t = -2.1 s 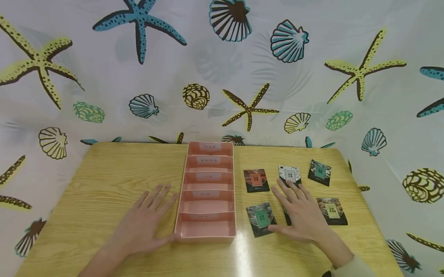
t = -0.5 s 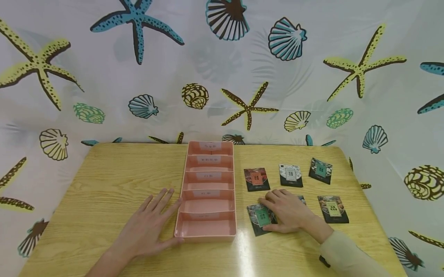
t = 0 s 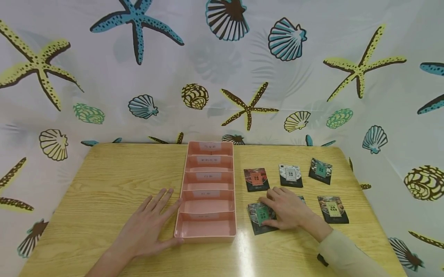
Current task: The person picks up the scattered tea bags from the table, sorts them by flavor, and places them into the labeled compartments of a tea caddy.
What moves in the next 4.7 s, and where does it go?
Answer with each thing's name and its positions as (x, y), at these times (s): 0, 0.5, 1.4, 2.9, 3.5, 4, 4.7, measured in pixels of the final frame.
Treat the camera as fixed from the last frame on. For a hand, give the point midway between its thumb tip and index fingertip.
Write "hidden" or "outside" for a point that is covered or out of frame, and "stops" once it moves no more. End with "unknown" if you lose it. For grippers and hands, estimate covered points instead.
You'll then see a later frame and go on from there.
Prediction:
green tea bag: (264, 217) (263, 217) (257, 199) (212, 223) stops
right hand: (244, 204) (246, 201) (246, 191) (204, 210) (204, 214) (216, 208) (241, 195)

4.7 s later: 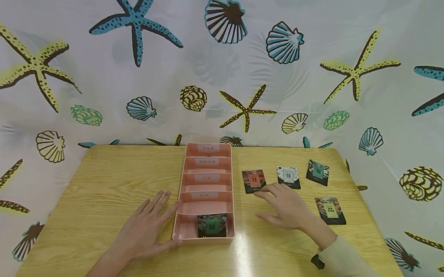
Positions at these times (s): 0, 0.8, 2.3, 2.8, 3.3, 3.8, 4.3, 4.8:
green tea bag: (294, 211) (294, 211) (295, 212) (295, 212) (294, 210) (292, 209) (285, 201) (272, 200)
right hand: (239, 196) (262, 193) (270, 198) (271, 197) (271, 195) (270, 193) (266, 191) (255, 190)

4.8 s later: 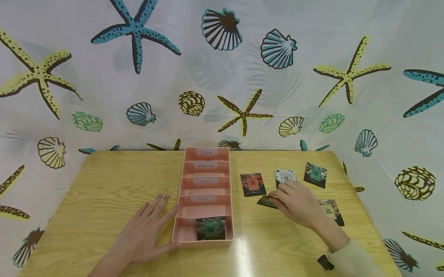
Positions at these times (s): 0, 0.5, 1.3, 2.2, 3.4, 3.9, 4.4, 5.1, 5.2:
green tea bag: (270, 202) (248, 203) (212, 223) (214, 229) stops
right hand: (253, 192) (238, 194) (206, 212) (205, 216) (235, 182) (235, 179) stops

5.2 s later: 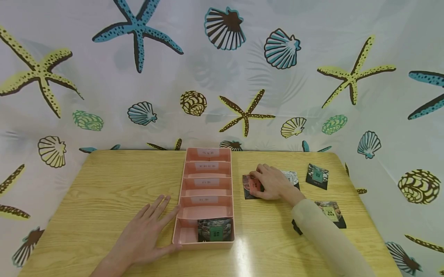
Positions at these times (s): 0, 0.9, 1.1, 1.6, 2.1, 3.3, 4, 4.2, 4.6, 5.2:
red tea bag: (255, 186) (255, 189) (254, 191) (255, 192) (252, 187) (216, 195) (210, 213) (207, 213) (207, 207) (206, 208)
right hand: (236, 178) (238, 178) (237, 179) (238, 181) (238, 180) (210, 188) (199, 204) (198, 204) (207, 198) (233, 183)

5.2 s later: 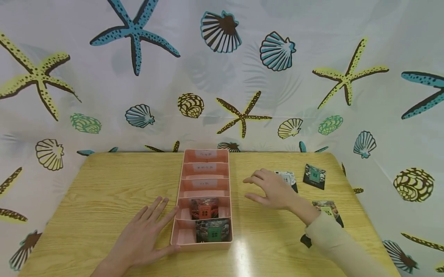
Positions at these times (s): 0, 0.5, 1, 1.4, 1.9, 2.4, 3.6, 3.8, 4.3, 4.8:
white tea bag: (286, 181) (286, 181) (286, 182) (286, 182) (286, 181) (284, 183) (279, 189) (278, 189) (275, 187) (263, 184)
right hand: (230, 184) (250, 174) (258, 171) (261, 170) (262, 171) (261, 174) (256, 176) (256, 176) (255, 178) (247, 175)

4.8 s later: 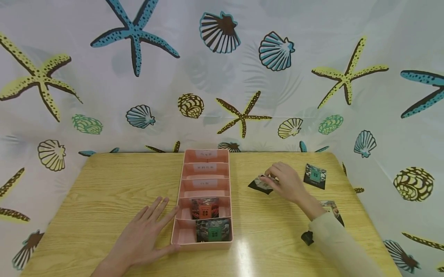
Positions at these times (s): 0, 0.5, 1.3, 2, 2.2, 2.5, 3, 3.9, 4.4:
white tea bag: (263, 184) (246, 181) (224, 176) (211, 185) (210, 189) (209, 192) (206, 194) stops
right hand: (247, 175) (234, 172) (214, 168) (201, 177) (201, 180) (200, 184) (208, 183) (238, 186) (261, 189)

